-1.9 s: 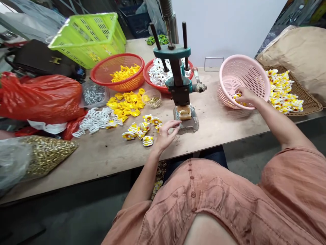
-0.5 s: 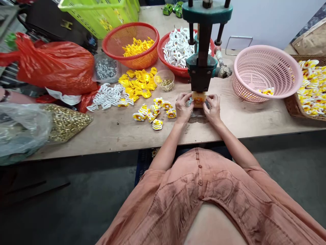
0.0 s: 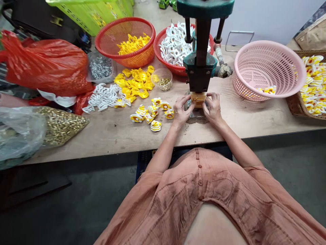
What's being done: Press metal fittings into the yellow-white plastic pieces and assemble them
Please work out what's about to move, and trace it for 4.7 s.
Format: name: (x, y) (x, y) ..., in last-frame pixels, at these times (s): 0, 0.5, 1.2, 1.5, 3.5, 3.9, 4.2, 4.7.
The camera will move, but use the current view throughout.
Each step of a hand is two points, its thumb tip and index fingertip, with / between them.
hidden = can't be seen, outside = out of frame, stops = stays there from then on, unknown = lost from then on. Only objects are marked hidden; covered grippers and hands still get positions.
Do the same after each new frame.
yellow-white plastic piece: (198, 99) (197, 100) (198, 100) (198, 102) (156, 105) hidden hidden hidden
yellow-white plastic piece: hidden hidden hidden hidden (259, 86) (272, 70) (212, 113) (199, 104)
left hand: (194, 101)/(193, 97) (193, 101)/(194, 98) (195, 103)/(194, 98) (201, 119)/(191, 95) (157, 109)/(156, 103) (177, 109)/(175, 101) (211, 117)/(209, 107) (195, 105)/(194, 101)
right hand: (203, 101)/(199, 97) (204, 100)/(201, 98) (201, 105)/(199, 101) (220, 71)/(212, 82) (251, 91)/(251, 88) (272, 72)/(269, 61) (212, 119)/(215, 108) (202, 106)/(201, 102)

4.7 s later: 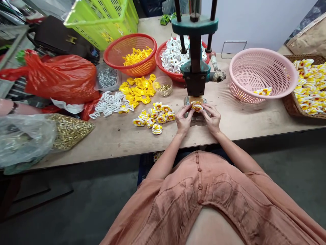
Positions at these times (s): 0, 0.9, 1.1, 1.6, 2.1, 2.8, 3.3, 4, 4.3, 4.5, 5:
metal press lever with red knob: (214, 63) (214, 63) (214, 63) (214, 63) (217, 110) (227, 111) (221, 88) (215, 64) stops
yellow-white plastic piece: (197, 107) (196, 104) (196, 104) (197, 107) (197, 107) (197, 107) (195, 104) (191, 131) (188, 133) (184, 135) (182, 142)
left hand: (194, 108)/(193, 104) (194, 104)/(192, 102) (194, 104)/(191, 101) (201, 116)/(191, 100) (202, 122)/(190, 97) (202, 121)/(190, 97) (193, 105)/(192, 104) (195, 136)/(190, 125) (190, 137)/(185, 126) (176, 123)/(173, 115) (174, 117)/(174, 115)
right hand: (201, 109)/(199, 106) (199, 107)/(197, 103) (200, 105)/(197, 102) (217, 78)/(210, 83) (203, 109)/(213, 112) (206, 120)/(215, 119) unknown

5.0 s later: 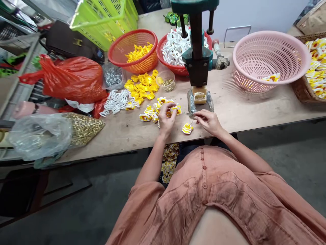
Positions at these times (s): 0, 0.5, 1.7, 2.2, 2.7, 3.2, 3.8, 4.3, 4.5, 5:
yellow-white plastic piece: (170, 112) (188, 115) (186, 124) (189, 125) (193, 125) (196, 125) stops
yellow-white plastic piece: (162, 122) (162, 122) (177, 124) (186, 123) stops
yellow-white plastic piece: hidden (167, 112) (167, 112) (164, 112) (171, 119) (173, 127) stops
yellow-white plastic piece: hidden (171, 103) (171, 103) (171, 103) (171, 103) (172, 104) (171, 119) (181, 111) (182, 114) (181, 114)
yellow-white plastic piece: hidden (162, 101) (162, 101) (162, 101) (162, 101) (162, 101) (162, 101) (161, 101) (162, 99) (168, 108)
left hand: (177, 109)/(177, 106) (186, 113)/(188, 112) (183, 125)/(177, 120) (170, 111)/(168, 106) (169, 117)/(174, 114) (173, 119)/(167, 114) (178, 119)/(170, 106) (167, 100)/(161, 95) (165, 97)/(164, 94) (166, 105)/(169, 102)
right hand: (194, 117)/(191, 114) (192, 117)/(191, 115) (177, 121)/(180, 122) (182, 116)/(182, 116) (177, 118)/(177, 118) (173, 102)/(172, 103) (169, 117)/(168, 116) (178, 108)/(177, 108) (179, 109)/(177, 109) (173, 104)/(176, 104)

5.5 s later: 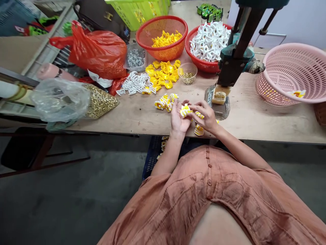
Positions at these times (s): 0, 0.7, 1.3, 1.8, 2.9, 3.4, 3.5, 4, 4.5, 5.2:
yellow-white plastic piece: (174, 98) (172, 99) (180, 97) (181, 111) (179, 128) stops
yellow-white plastic piece: (165, 100) (165, 100) (165, 100) (165, 100) (173, 114) (184, 117) stops
yellow-white plastic piece: (159, 105) (159, 105) (159, 105) (159, 105) (157, 104) (166, 103) (169, 105) (183, 105) (188, 108) hidden
yellow-white plastic piece: hidden hidden hidden (165, 100) (165, 100) (166, 99) (166, 99) (167, 99) (164, 127) (197, 125)
yellow-white plastic piece: hidden hidden hidden hidden (214, 121) (214, 121) (214, 121) (221, 125) (229, 130) (212, 129)
left hand: (179, 98)/(189, 103) (179, 95)/(177, 92) (176, 86)/(177, 94) (177, 101)/(182, 105) (166, 106)/(163, 102) (161, 101)/(168, 99) (164, 101)/(172, 100) (171, 98)/(166, 90) (175, 126)/(164, 118) (208, 133)/(201, 118)
right hand: (189, 115)/(186, 109) (190, 106)/(191, 107) (182, 103)/(182, 99) (182, 112)/(181, 111) (178, 112)/(176, 113) (175, 106)/(174, 105) (173, 105)/(174, 105) (185, 102)/(187, 103) (221, 126)/(222, 117) (204, 134)/(207, 116)

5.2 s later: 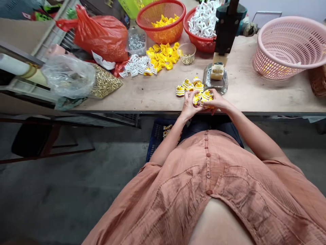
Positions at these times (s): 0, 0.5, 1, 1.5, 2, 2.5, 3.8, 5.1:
yellow-white plastic piece: (199, 100) (173, 124) hidden hidden hidden hidden hidden hidden
yellow-white plastic piece: (207, 97) (179, 124) hidden hidden hidden hidden hidden hidden
yellow-white plastic piece: (187, 93) (187, 93) (187, 93) (190, 93) (188, 94) (165, 136) hidden hidden
yellow-white plastic piece: (180, 91) (180, 91) (180, 91) (184, 92) (186, 94) (164, 134) hidden hidden
yellow-white plastic piece: (196, 99) (169, 116) hidden hidden hidden hidden hidden hidden
yellow-white plastic piece: (209, 103) (178, 117) hidden hidden hidden hidden hidden hidden
yellow-white plastic piece: hidden hidden hidden hidden hidden hidden (266, 61) (215, 72)
left hand: (206, 108)/(199, 93) (181, 127)/(174, 117) (169, 140)/(162, 131) (191, 104)/(185, 79) (188, 104)/(188, 84) (170, 140)/(162, 127) (221, 87)/(224, 84) (212, 73)/(211, 70)
right hand: (202, 106)/(205, 92) (176, 128)/(177, 115) (170, 139)/(164, 129) (193, 99)/(197, 73) (189, 105)/(188, 87) (171, 140)/(162, 125) (266, 66)/(260, 62) (219, 74)/(216, 71)

